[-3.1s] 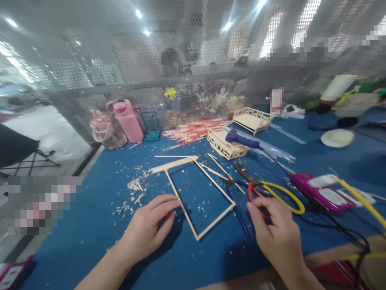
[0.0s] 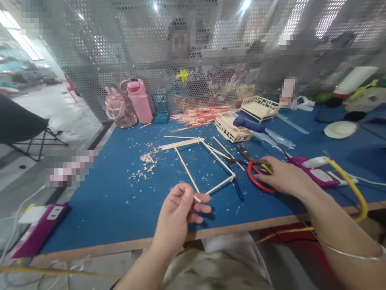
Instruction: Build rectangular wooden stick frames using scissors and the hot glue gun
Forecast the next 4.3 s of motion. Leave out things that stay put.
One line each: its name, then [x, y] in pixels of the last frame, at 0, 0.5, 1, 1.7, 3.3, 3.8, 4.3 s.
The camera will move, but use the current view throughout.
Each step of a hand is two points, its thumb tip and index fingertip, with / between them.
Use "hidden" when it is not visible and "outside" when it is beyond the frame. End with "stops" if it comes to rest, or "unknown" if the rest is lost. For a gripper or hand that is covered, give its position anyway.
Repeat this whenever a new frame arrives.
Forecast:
scissors with red and yellow handles: [255, 168] [270, 222] [252, 224] [230, 243] hidden hidden [247, 208]
short wooden stick piece: [195, 197] [214, 197] [223, 202] [206, 226] hidden hidden hidden
left hand: [198, 188]/[194, 194] [225, 199]/[222, 202] [235, 209]/[228, 210] [211, 238]/[210, 239] [212, 243]/[217, 235] [211, 234]/[216, 230] [192, 222]/[187, 221]
right hand: [255, 173]/[259, 163] [263, 222]/[247, 197] [258, 231]/[233, 206] [245, 255]/[215, 223] unknown

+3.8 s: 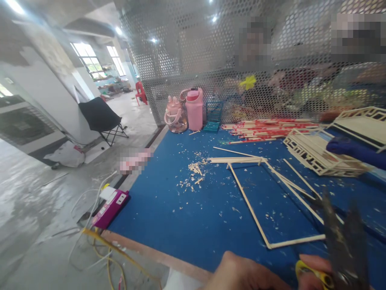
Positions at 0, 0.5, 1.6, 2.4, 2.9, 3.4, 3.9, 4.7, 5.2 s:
short wooden stick piece: hidden hidden outside outside [174, 197] [258, 234] [306, 260] outside outside
left hand: outside outside/[265, 276] outside outside [187, 209]/[170, 212] [264, 239]/[260, 264] [307, 264]/outside [298, 288]/outside outside

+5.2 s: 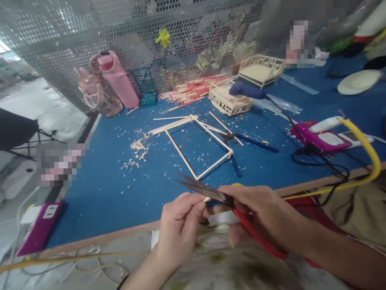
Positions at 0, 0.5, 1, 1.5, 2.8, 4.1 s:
scissors with red and yellow handles: [234, 205] [259, 163] [274, 138] stops
short wooden stick piece: [207, 200] [206, 191] [205, 197] [210, 182] [198, 179] hidden
rectangular wooden stick frame: [198, 146] [198, 146] [198, 146] [198, 146] [199, 145] [185, 147]
left hand: [202, 203]/[213, 205] [198, 192]/[201, 182] [197, 199]/[198, 195] [184, 177]/[190, 162] [193, 177]/[202, 171] [173, 180]/[174, 164]

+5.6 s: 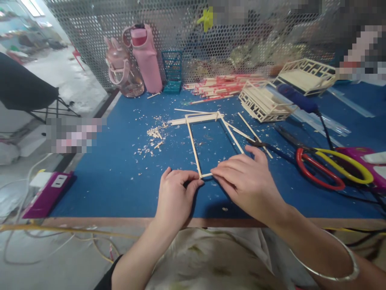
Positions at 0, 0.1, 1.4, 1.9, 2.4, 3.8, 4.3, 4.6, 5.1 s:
rectangular wooden stick frame: [212, 143] [212, 143] [210, 144] [209, 145] [209, 145] [206, 144] [210, 145] [209, 148] [215, 155]
left hand: [198, 180]/[201, 182] [199, 180]/[201, 181] [195, 176]/[188, 159] [188, 175]/[184, 159] [175, 176]/[178, 157] [191, 106]/[182, 106] [191, 112]/[183, 109] [186, 115]/[180, 112] [171, 120]/[171, 118]
right hand: [216, 171]/[210, 175] [216, 172]/[211, 175] [250, 165]/[242, 151] [265, 164]/[255, 152] [262, 166]/[256, 153] [267, 115]/[259, 123] [242, 128]/[245, 141] [234, 140]/[240, 150] [241, 129]/[249, 144]

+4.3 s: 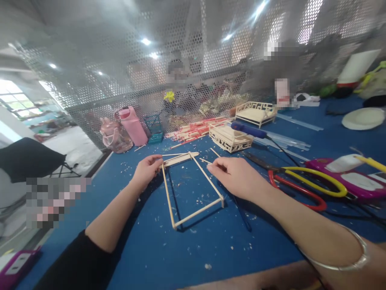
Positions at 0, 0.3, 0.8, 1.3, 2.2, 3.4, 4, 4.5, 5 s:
rectangular wooden stick frame: [188, 186] [186, 190] [185, 198] [185, 198] [190, 188] [189, 189] [181, 192] [182, 191] [184, 187]
left hand: [167, 159]/[163, 157] [162, 163]/[160, 160] [148, 170]/[150, 168] [179, 247]/[178, 231] [182, 225]/[188, 224] [181, 233]/[185, 239] [174, 238]/[179, 229] [180, 233]/[185, 225] [171, 229]/[175, 232]
right hand: [208, 166]/[215, 178] [205, 178]/[214, 188] [207, 168]/[220, 179] [191, 244]/[188, 229] [190, 218]/[188, 221] [201, 211]/[205, 212] [197, 208]/[200, 209] [193, 225]/[172, 212] [188, 222]/[181, 224]

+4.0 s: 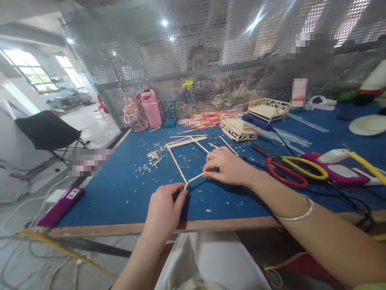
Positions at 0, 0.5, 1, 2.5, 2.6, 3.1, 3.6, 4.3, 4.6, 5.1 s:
scissors with red and yellow handles: [283, 164] [283, 164] [283, 164] [283, 164] [283, 164] [283, 164] [283, 164] [279, 163] [294, 153] [263, 228]
short wooden stick piece: hidden [190, 185] hidden [178, 170] [178, 170] [178, 171] [185, 181] [199, 202] [202, 200] [221, 211]
rectangular wooden stick frame: [192, 160] [194, 159] [195, 157] [198, 157] [198, 157] [200, 158] stops
left hand: [185, 189]/[188, 187] [190, 186]/[192, 184] [183, 183]/[185, 187] [201, 173]/[180, 173] [201, 173]/[181, 173] [199, 171]/[182, 173] [184, 173]/[172, 185] [203, 194]/[205, 198] [212, 202]/[212, 203] [234, 216]/[234, 236]
right hand: [203, 174]/[205, 176] [199, 183]/[185, 172] [196, 181]/[190, 183] [194, 180]/[197, 178] [195, 181]/[194, 174] [197, 196]/[198, 172] [254, 157]/[258, 165] [275, 163]/[277, 163] [284, 165]/[291, 150] [248, 245]/[238, 216]

